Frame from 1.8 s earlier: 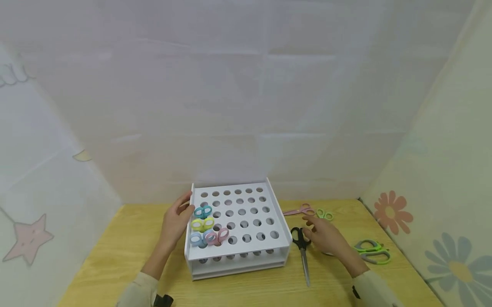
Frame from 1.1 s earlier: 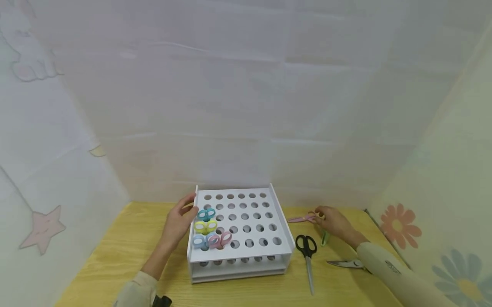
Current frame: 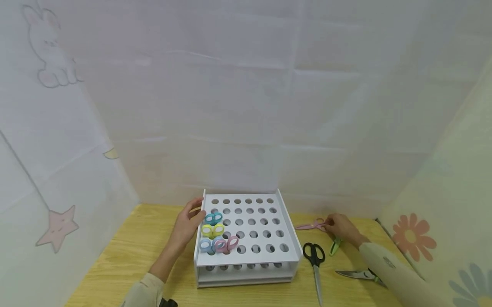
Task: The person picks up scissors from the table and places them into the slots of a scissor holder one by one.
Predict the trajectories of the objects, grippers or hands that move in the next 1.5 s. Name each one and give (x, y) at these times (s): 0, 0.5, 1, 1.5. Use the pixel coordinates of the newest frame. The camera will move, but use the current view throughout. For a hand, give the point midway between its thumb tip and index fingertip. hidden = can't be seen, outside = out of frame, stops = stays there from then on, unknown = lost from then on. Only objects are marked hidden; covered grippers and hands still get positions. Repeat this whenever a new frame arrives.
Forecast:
small pink scissors: (313, 226) (319, 221) (321, 219) (322, 208)
right hand: (330, 228) (338, 221) (339, 213) (339, 203)

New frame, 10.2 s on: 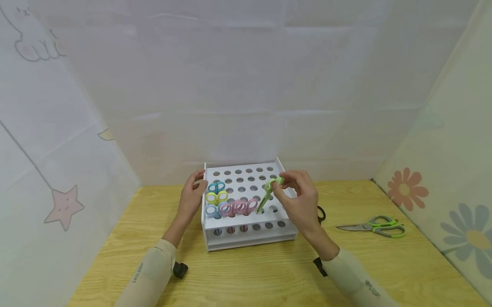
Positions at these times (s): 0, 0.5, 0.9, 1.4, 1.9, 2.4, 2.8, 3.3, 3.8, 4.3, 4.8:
small light green scissors: (268, 194) (266, 197) (262, 202) (258, 206) stops
right hand: (282, 183) (277, 188) (270, 198) (266, 203) (267, 203) (300, 194) (324, 194) (319, 211) (321, 216) (320, 217) (319, 211)

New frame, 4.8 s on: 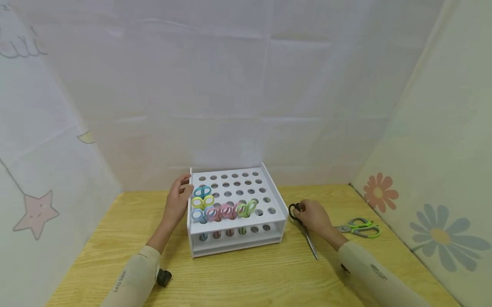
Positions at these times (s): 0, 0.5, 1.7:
black-handled scissors: (303, 226) (303, 206) (287, 183)
right hand: (302, 214) (304, 191) (299, 174)

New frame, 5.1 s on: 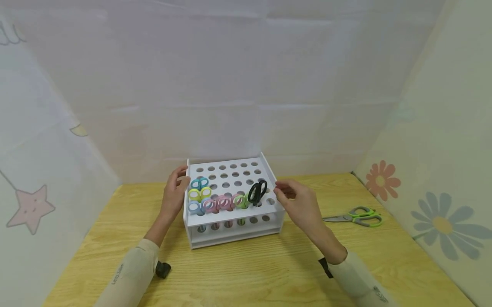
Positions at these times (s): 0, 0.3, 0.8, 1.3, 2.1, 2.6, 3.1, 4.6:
large green and gray kitchen scissors: (351, 217) (351, 217) (351, 217) (351, 217) (354, 222) (355, 216) (352, 208) (291, 162)
right hand: (281, 189) (305, 188) (343, 194) (380, 212) (388, 225) (388, 211) (383, 190) (332, 132)

